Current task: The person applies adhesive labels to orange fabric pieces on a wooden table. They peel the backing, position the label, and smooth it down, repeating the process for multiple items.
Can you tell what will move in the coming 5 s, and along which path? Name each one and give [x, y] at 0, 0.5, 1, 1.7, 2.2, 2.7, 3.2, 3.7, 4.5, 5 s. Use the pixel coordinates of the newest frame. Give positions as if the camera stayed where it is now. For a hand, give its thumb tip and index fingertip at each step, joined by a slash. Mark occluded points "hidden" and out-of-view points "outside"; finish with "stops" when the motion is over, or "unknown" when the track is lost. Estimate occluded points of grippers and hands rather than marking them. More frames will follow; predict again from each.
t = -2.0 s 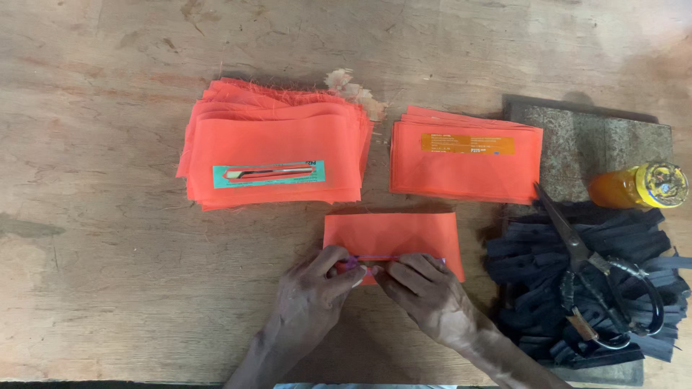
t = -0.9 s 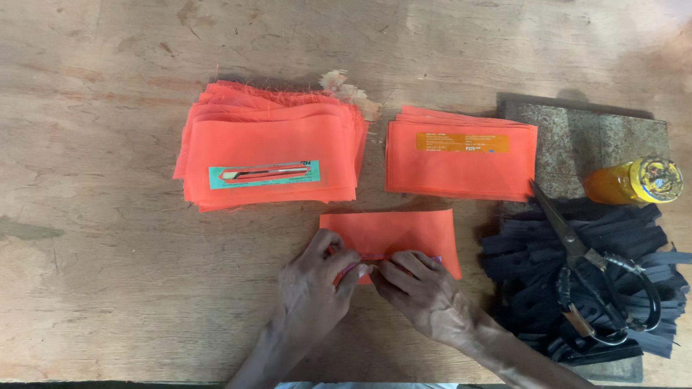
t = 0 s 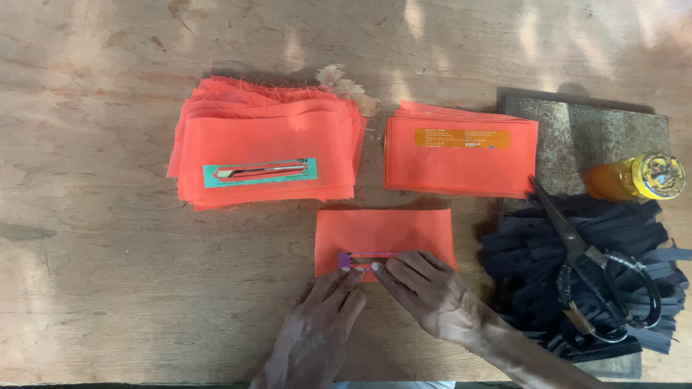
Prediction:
orange fabric piece with purple label: [384, 241] [385, 242] [384, 242] [384, 244] [360, 244] [353, 236] [352, 235] [351, 237] [392, 217] [405, 226]
left hand: [348, 313]/[355, 294] [356, 308]/[372, 264] [350, 300]/[365, 261] [367, 322]/[361, 306] [394, 270]/[386, 256] [389, 264]/[385, 253] [386, 276]/[384, 260] [384, 270]/[386, 249] [333, 234]/[320, 216] [341, 255]/[341, 231]
right hand: [401, 296]/[379, 262] [409, 296]/[394, 265] [438, 290]/[419, 264] [434, 260]/[436, 254] [427, 270]/[427, 227] [409, 259]/[410, 221] [413, 255]/[418, 218] [408, 263]/[410, 223] [447, 252]/[494, 197] [454, 252]/[459, 220]

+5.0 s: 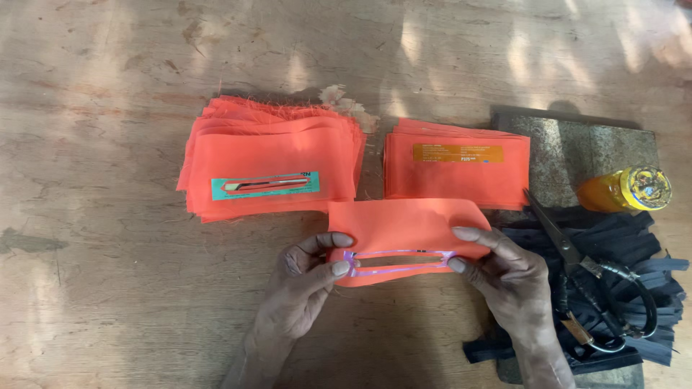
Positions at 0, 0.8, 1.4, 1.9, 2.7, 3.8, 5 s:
orange fabric piece with purple label: [404, 239] [400, 237] [396, 228] [354, 251] [335, 265] [346, 246] [343, 249]
left hand: [342, 267]/[342, 243] [348, 253]/[332, 236] [354, 271]/[354, 240] [376, 257]/[377, 243] [374, 259]/[381, 246] [366, 260]/[369, 243] [380, 263]/[378, 249]
right hand: [453, 264]/[458, 232] [454, 270]/[459, 236] [453, 267]/[461, 228] [413, 273]/[419, 229] [388, 254]/[404, 232] [395, 282]/[413, 208] [396, 265]/[398, 231]

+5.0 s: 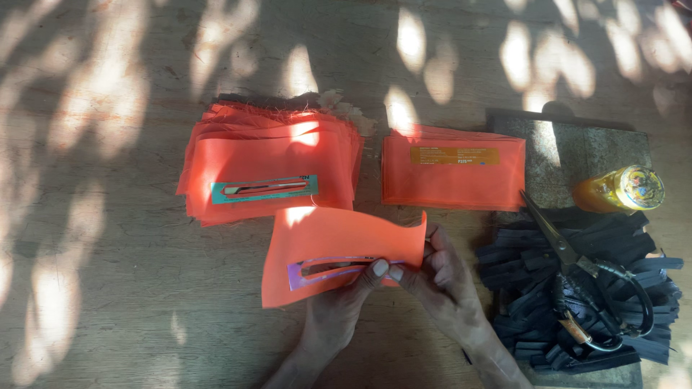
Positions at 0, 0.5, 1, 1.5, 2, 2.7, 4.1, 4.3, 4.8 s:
orange fabric piece with purple label: [343, 252] [340, 246] [342, 255] [341, 253] [375, 245] [334, 198] [266, 178] stops
left hand: [380, 265]/[377, 251] [369, 257]/[369, 245] [376, 266]/[369, 249] [374, 266]/[365, 249] [345, 261]/[339, 258] [226, 230]/[186, 201] [403, 254]/[399, 213] [403, 254]/[401, 215] [395, 245]/[390, 215]
right hand: [395, 267]/[397, 234] [420, 262]/[404, 224] [392, 266]/[409, 234] [406, 285]/[420, 237] [445, 274]/[444, 237] [416, 229]/[419, 199] [426, 193]/[426, 182] [428, 189]/[427, 179] [418, 203]/[420, 193]

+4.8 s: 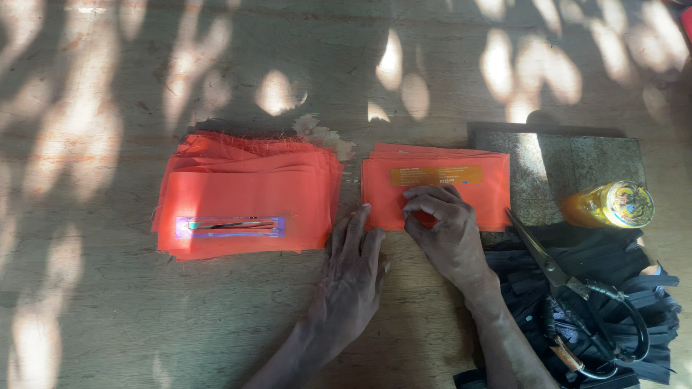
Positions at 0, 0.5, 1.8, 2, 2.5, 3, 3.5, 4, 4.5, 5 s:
orange fabric piece with orange label: [437, 193] [437, 192] [570, 169] [489, 224] [395, 300] [377, 299] [364, 306] stops
left hand: [384, 265]/[377, 234] [371, 254]/[368, 218] [415, 236]/[405, 192] [406, 253]/[391, 211] [352, 272]/[342, 235] [354, 285]/[329, 237] [326, 297]/[324, 268] [336, 297]/[338, 286] [336, 300]/[337, 290] [342, 296]/[344, 281]
right hand: [407, 219]/[408, 210] [403, 210]/[403, 199] [579, 205]/[575, 195] [461, 270]/[477, 262] [390, 282]/[390, 266] [380, 293]/[376, 271] [360, 296]/[360, 283] [378, 298]/[359, 281] [370, 298]/[362, 288] [380, 297]/[358, 282]

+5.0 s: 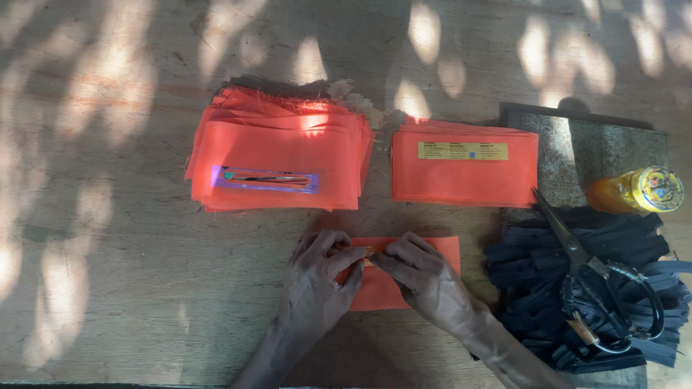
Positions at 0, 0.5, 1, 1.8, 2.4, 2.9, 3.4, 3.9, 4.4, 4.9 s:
orange fabric piece with orange label: [387, 273] [387, 274] [389, 276] [389, 276] [388, 274] [388, 274] [388, 275] [387, 276] [384, 274] [389, 257]
left hand: [357, 266]/[361, 252] [352, 276]/[357, 265] [349, 280]/[355, 266] [352, 275]/[353, 267] [336, 262]/[342, 250] [347, 307]/[365, 274] [358, 302]/[371, 262] [357, 303]/[366, 261] [335, 304]/[348, 267] [340, 306]/[333, 279]
right hand: [393, 271]/[374, 255] [391, 282]/[373, 262] [388, 284]/[372, 263] [388, 286]/[373, 265] [394, 287]/[374, 264] [402, 283]/[384, 259] [412, 286]/[394, 257] [431, 286]/[412, 261] [437, 273]/[433, 255] [437, 270]/[442, 254]

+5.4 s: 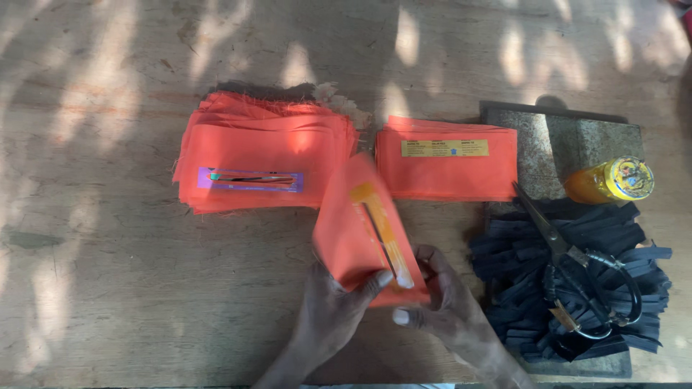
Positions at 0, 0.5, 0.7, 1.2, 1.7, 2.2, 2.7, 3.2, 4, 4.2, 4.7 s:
orange fabric piece with orange label: [368, 236] [387, 250] [393, 252] [379, 244] [381, 237] [383, 241] stops
left hand: [390, 273]/[375, 250] [392, 293]/[372, 242] [384, 292]/[360, 231] [338, 277]/[321, 237] [318, 255]/[299, 226] [350, 273]/[350, 253] [352, 272]/[356, 260] [351, 277]/[354, 269] [348, 286]/[355, 270] [348, 287]/[354, 269] [353, 266]/[350, 258]
right hand: [396, 309]/[399, 251] [392, 266]/[399, 229] [408, 251]/[410, 217] [454, 237]/[459, 204] [449, 247]/[474, 221] [377, 271]/[375, 254] [400, 282]/[372, 259] [390, 289]/[371, 266] [387, 289]/[371, 270] [385, 288]/[370, 270] [390, 293]/[369, 270]

